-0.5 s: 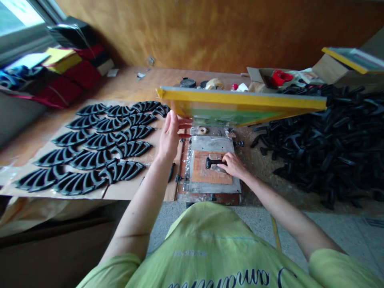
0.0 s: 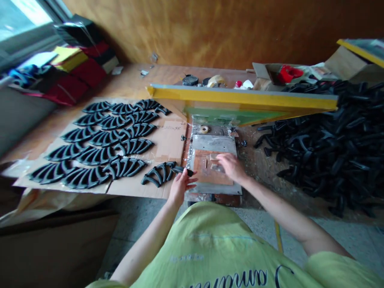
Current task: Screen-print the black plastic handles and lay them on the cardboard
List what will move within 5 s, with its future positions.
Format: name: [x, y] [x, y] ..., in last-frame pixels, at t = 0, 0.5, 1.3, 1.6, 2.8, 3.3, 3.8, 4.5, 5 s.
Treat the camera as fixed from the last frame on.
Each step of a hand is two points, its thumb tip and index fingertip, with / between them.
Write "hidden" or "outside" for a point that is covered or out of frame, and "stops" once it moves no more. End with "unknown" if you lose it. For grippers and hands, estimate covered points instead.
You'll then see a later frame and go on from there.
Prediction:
yellow-edged screen printing frame: [231, 108] [231, 108] [231, 108] [231, 108] [234, 115] [218, 159] [214, 162] [215, 162] [231, 105]
ink-covered squeegee: hidden hidden hidden [220, 105] [220, 105] [220, 105] [215, 155] [214, 144] hidden
bunch of black plastic handles: [160, 174] [160, 174] [153, 169] [151, 131] [169, 118] stops
black plastic handle: [183, 170] [166, 176] [142, 185] [142, 143] hidden [159, 120] stops
black plastic handle: hidden [267, 152] [211, 162] [212, 163] [210, 162] hidden hidden hidden [214, 162]
right hand: [224, 162]/[220, 161] [268, 150]/[266, 152] [217, 166]/[212, 160] [217, 167]/[214, 160] [212, 170]/[208, 157] [240, 153]/[234, 152] [217, 158]/[215, 159] [213, 151]/[209, 140] [223, 160]/[227, 160]

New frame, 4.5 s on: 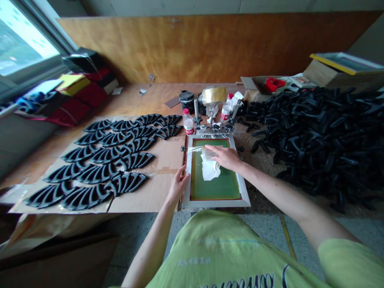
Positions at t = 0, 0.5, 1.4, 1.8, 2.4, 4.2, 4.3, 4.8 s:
yellow-edged screen printing frame: [215, 170] [224, 118] [223, 121] [223, 121] [217, 169] [224, 118] stops
ink-covered squeegee: [212, 152] hidden hidden hidden [212, 142] hidden hidden hidden
black plastic handle: hidden [214, 169] [168, 178] stops
black plastic handle: hidden hidden [284, 175] [235, 163] hidden [215, 169] [215, 169] [160, 176]
left hand: [191, 173]/[186, 167] [169, 123]/[180, 126] [177, 182]/[173, 187] [176, 151]/[177, 154] [183, 166]/[188, 167] [169, 123]/[180, 126] [185, 144]/[192, 148] [167, 176]/[169, 184]
right hand: [213, 159]/[207, 149] [223, 167]/[227, 167] [291, 171]/[299, 170] [244, 164]/[241, 158] [240, 158]/[234, 162] [223, 168]/[226, 167] [220, 170]/[222, 171] [269, 171]/[263, 168]

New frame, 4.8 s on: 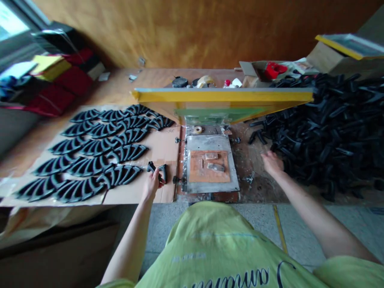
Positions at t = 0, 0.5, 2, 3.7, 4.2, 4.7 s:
yellow-edged screen printing frame: [217, 106] [217, 106] [209, 160] [224, 106] [224, 106] [214, 158]
ink-covered squeegee: hidden hidden [209, 160] hidden hidden [206, 131]
black plastic handle: [153, 169] [159, 175] [156, 177] stops
black plastic handle: hidden [226, 154] hidden [142, 185] [147, 183] [147, 183]
left hand: [160, 168]/[163, 177] [160, 166]/[159, 174] [184, 169]/[181, 163] [150, 181]/[156, 190] [160, 148]/[165, 153] [173, 157]/[179, 154]
right hand: [264, 162]/[258, 159] [232, 156]/[231, 149] [214, 163]/[209, 165] [263, 145]/[271, 151] [224, 161]/[217, 156] [234, 148]/[232, 148]

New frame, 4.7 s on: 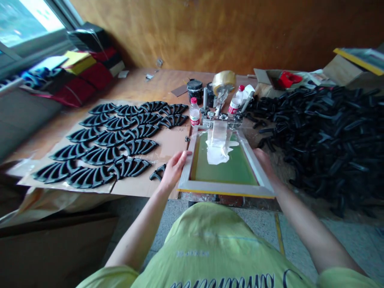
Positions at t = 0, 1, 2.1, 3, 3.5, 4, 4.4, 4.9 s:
yellow-edged screen printing frame: [222, 160] [217, 161] [236, 109] [236, 109] [242, 108] [217, 162] stops
ink-covered squeegee: [220, 132] [218, 171] hidden hidden hidden [218, 143] [218, 170] [218, 159]
black plastic handle: hidden hidden [201, 172] hidden hidden [153, 179] stops
black plastic handle: hidden hidden hidden [254, 142] [215, 162] hidden hidden hidden
left hand: [187, 153]/[191, 152] [193, 168]/[189, 162] [206, 170]/[211, 174] unknown
right hand: [244, 151]/[242, 152] [221, 170]/[216, 171] [208, 175]/[210, 176] [253, 146]/[255, 146] [225, 165]/[214, 159] [234, 142]/[235, 133] [221, 168]/[219, 171] [216, 163]/[215, 159]

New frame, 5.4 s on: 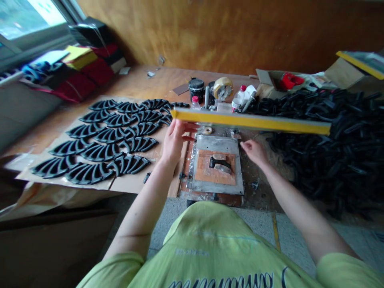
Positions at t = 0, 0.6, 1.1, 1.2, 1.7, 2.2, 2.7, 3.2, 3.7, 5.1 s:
yellow-edged screen printing frame: [237, 126] [242, 109] [242, 109] [242, 109] [242, 109] [242, 109] [242, 109] [242, 109] [228, 153] [228, 156]
black plastic handle: [173, 166] [173, 166] [173, 166] [173, 166] [173, 166] [171, 152] [185, 128] stops
black plastic handle: [167, 169] [167, 169] [167, 169] [167, 169] [167, 167] [164, 153] [179, 128] stops
black plastic handle: [161, 172] [161, 172] [161, 172] [161, 172] [161, 171] [156, 155] [173, 128] stops
black plastic handle: [147, 177] [147, 177] [147, 177] [147, 177] [156, 175] [148, 157] [167, 130] stops
black plastic handle: [220, 163] [186, 172] [150, 184] [148, 183] [148, 184] [143, 163] [161, 136] stops
black plastic handle: hidden hidden hidden [287, 155] [218, 161] [215, 159] [211, 156] hidden hidden hidden
left hand: [179, 113]/[190, 115] [192, 170]/[196, 176] [159, 180]/[162, 190] [159, 181]/[160, 191] [176, 174]/[165, 172] [170, 161]/[163, 159] [182, 136]/[177, 134] [182, 124]/[182, 124] [187, 138]/[193, 142] [185, 145]/[191, 147]
right hand: [241, 143]/[244, 147] [226, 168]/[227, 167] unknown

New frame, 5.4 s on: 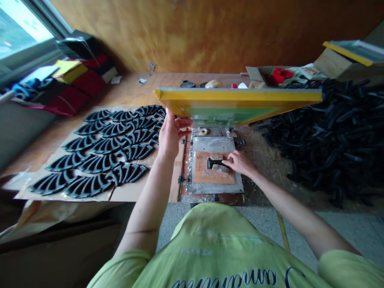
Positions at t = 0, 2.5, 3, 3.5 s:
yellow-edged screen printing frame: [228, 107] [214, 160] [215, 161] [228, 126]
ink-covered squeegee: hidden [217, 167] [217, 157] [216, 110]
black plastic handle: [217, 163] [171, 171] stops
left hand: [169, 108]/[182, 115] [190, 173]/[188, 167] [191, 172]/[187, 166] [168, 120]/[181, 124]
right hand: [226, 160]/[231, 160] [220, 167]/[217, 170] [214, 162]/[210, 158] [229, 150]/[233, 151]

